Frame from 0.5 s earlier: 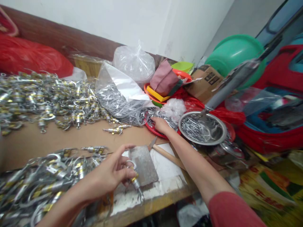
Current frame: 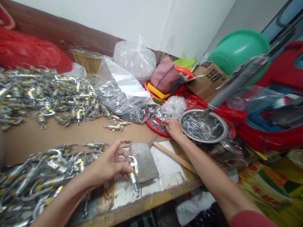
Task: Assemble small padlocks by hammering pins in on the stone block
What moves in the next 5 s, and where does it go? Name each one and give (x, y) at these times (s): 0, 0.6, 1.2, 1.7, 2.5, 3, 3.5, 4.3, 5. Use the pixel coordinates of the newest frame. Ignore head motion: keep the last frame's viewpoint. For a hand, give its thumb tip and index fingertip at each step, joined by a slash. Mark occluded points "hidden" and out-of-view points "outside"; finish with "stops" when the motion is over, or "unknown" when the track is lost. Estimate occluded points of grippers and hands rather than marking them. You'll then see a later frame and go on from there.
small silver and brass padlock: (133, 175) (134, 175) (133, 175) (134, 175) (133, 175) (136, 176) (139, 173) (136, 171) (138, 175)
wooden-handled hammer: (174, 157) hidden hidden (170, 155) (180, 169) (172, 154) (175, 157) stops
left hand: (134, 167)/(131, 142) (133, 170)/(141, 154) (135, 168)/(136, 142) (135, 167)/(136, 142) (134, 167)/(134, 139) (136, 167)/(135, 163) (135, 169)/(137, 168) (134, 171)/(140, 170) (136, 172)/(140, 174)
right hand: (163, 123)/(161, 124) (140, 152)/(141, 156) (137, 166)/(137, 166) (161, 143)/(160, 140) (174, 172)/(157, 161) (165, 142)/(160, 140) (166, 123)/(163, 124) (144, 172)/(141, 157) (147, 178)/(138, 178)

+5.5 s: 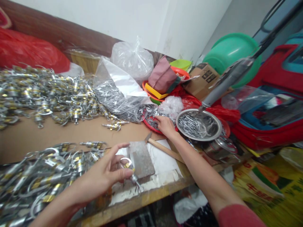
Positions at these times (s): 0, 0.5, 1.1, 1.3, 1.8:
right hand: (157, 121)/(153, 120) (164, 123)/(160, 121) (136, 165)/(129, 153) (146, 164)/(133, 166) (133, 162)/(126, 163)

